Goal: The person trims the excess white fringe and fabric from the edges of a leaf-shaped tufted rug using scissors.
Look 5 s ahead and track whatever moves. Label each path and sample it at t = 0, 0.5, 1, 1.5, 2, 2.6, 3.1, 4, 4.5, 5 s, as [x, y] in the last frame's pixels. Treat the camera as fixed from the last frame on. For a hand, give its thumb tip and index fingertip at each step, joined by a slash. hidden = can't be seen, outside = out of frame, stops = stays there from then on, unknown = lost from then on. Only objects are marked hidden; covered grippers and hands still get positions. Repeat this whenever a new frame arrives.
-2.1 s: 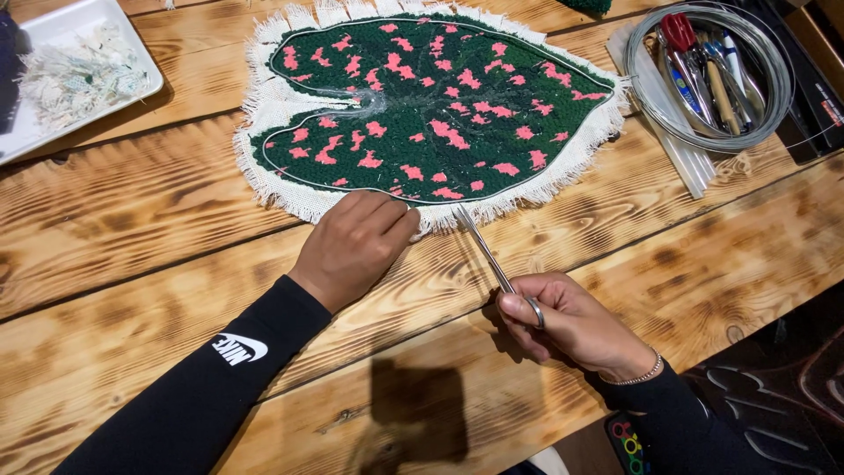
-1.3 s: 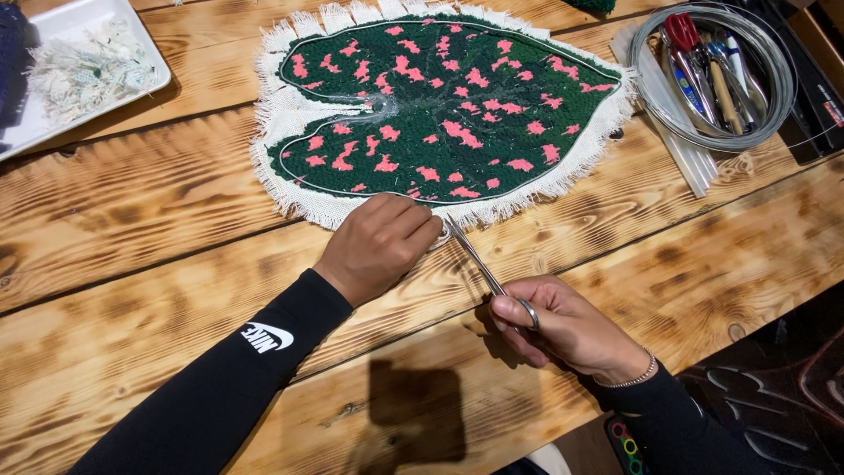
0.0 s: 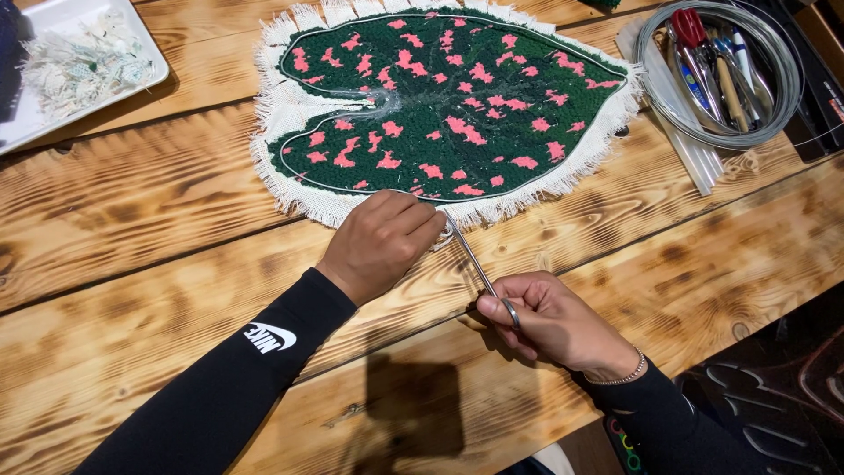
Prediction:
right hand: [482, 298]/[490, 333] [488, 296]/[502, 330] [489, 296]/[490, 329] [484, 300]/[488, 330] [488, 292]/[503, 324] [489, 290]/[505, 324] [492, 288]/[511, 324] [489, 289]/[506, 325] [492, 289]/[506, 323] [499, 301]/[508, 331]

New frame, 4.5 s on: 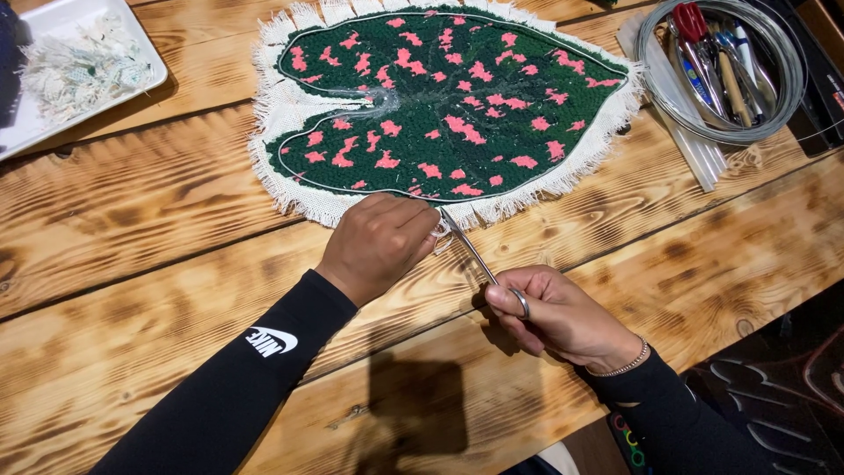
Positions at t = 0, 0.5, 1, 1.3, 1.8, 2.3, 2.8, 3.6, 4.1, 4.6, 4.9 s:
silver metal scissors: [484, 267] [492, 269] [546, 223] [543, 230] [502, 295] [498, 294] [496, 292] stops
green and pink leaf-shaped tufted rug: [440, 106] [439, 106] [441, 111] [451, 123] stops
left hand: [434, 239]/[431, 223] [430, 237]/[430, 218] [399, 234]/[401, 219] [424, 249]/[432, 237] [432, 254]/[434, 248] [433, 251]/[439, 238] stops
right hand: [493, 286]/[507, 320] [499, 298]/[509, 329] [533, 258]/[515, 257] [540, 277]/[521, 276] [520, 318]/[518, 355] [513, 318]/[514, 350] [509, 318]/[511, 350] [502, 312]/[507, 353] [499, 315]/[515, 355] [506, 305]/[526, 349] [504, 307]/[523, 347]

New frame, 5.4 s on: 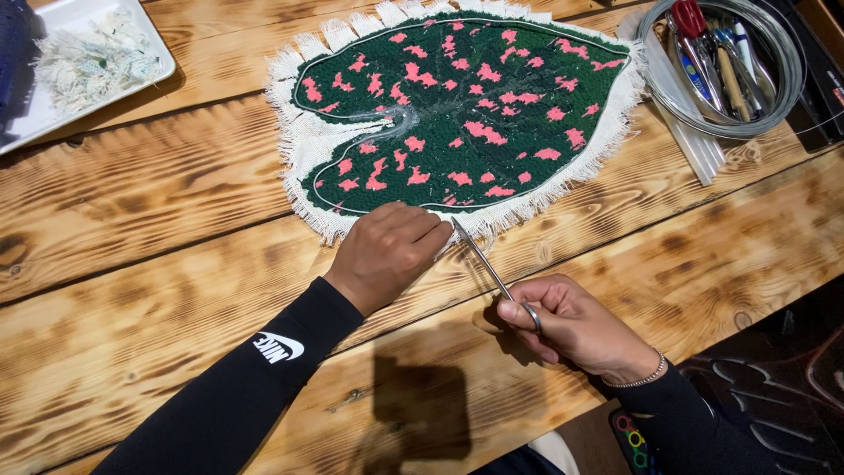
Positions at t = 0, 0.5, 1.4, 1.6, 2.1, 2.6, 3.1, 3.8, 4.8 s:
right hand: [502, 303]/[507, 334] [506, 296]/[521, 332] [502, 287]/[519, 332] [500, 289]/[508, 328] [503, 288]/[519, 333] [503, 286]/[519, 333] [498, 285]/[517, 330] [493, 289]/[508, 329] [503, 280]/[503, 320]

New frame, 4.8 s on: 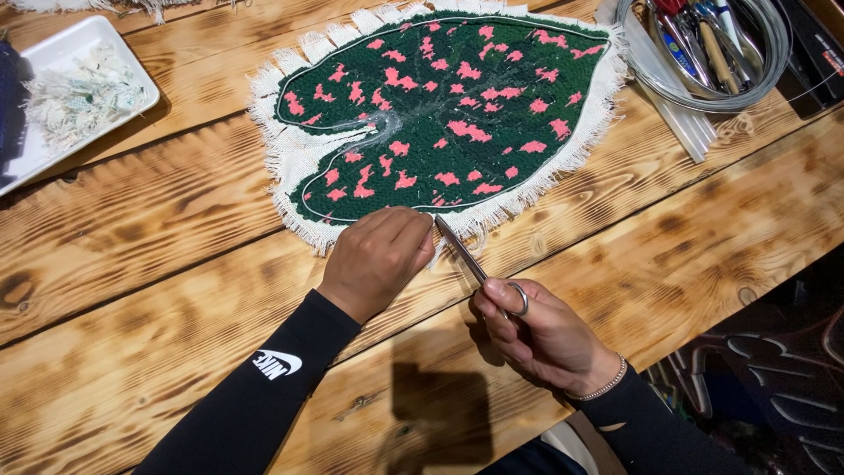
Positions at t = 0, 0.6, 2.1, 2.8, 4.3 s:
silver metal scissors: [476, 268] [536, 227] [479, 153] [482, 235] [486, 256]
green and pink leaf-shaped tufted rug: [440, 112] [437, 113] [389, 85] [397, 82] [400, 86]
left hand: [429, 236]/[423, 227] [405, 248]/[399, 226] [382, 243]/[398, 217] [412, 225]/[415, 221] [414, 225]/[419, 217]
right hand: [493, 277]/[496, 316] [531, 252]/[514, 275] [469, 196]/[470, 198] [497, 257]/[510, 291] [492, 274]/[515, 308]

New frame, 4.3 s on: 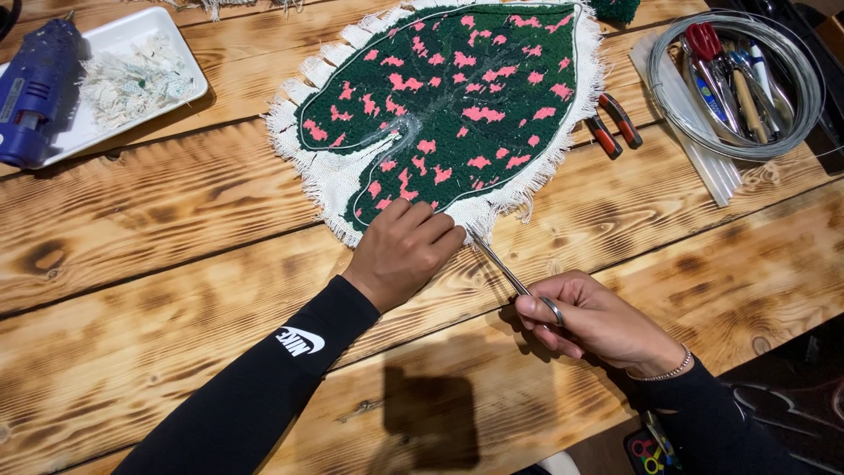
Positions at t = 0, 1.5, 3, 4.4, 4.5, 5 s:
silver metal scissors: [514, 281] [501, 277] [495, 264] [491, 257] stops
left hand: [446, 243]/[452, 236] [451, 239]/[457, 227] [452, 236]/[455, 229] [451, 227]/[447, 218] stops
right hand: [520, 300]/[539, 337] [501, 299]/[528, 339] [497, 280]/[510, 317] [498, 274]/[509, 309] [497, 276]/[508, 311] [502, 274]/[515, 314]

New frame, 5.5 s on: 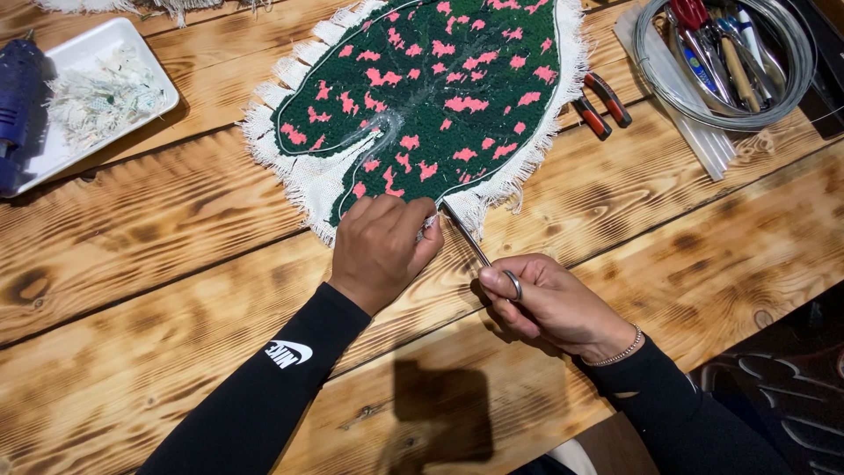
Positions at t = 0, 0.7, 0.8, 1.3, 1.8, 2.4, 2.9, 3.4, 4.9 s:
silver metal scissors: [479, 251] [489, 269] [479, 285] [472, 303] [467, 296] [462, 298] [461, 288] [465, 289] [462, 282]
left hand: [435, 220]/[427, 213] [423, 255]/[415, 235] [413, 252]/[415, 236] [414, 257]/[413, 246] [416, 258]/[418, 247] stops
right hand: [489, 268]/[499, 304] [500, 290]/[516, 334] [490, 304]/[512, 349] [479, 319]/[491, 363] [475, 313]/[478, 357] [462, 317]/[484, 354] [469, 305]/[487, 345] [471, 311]/[493, 349] [470, 302]/[480, 337]

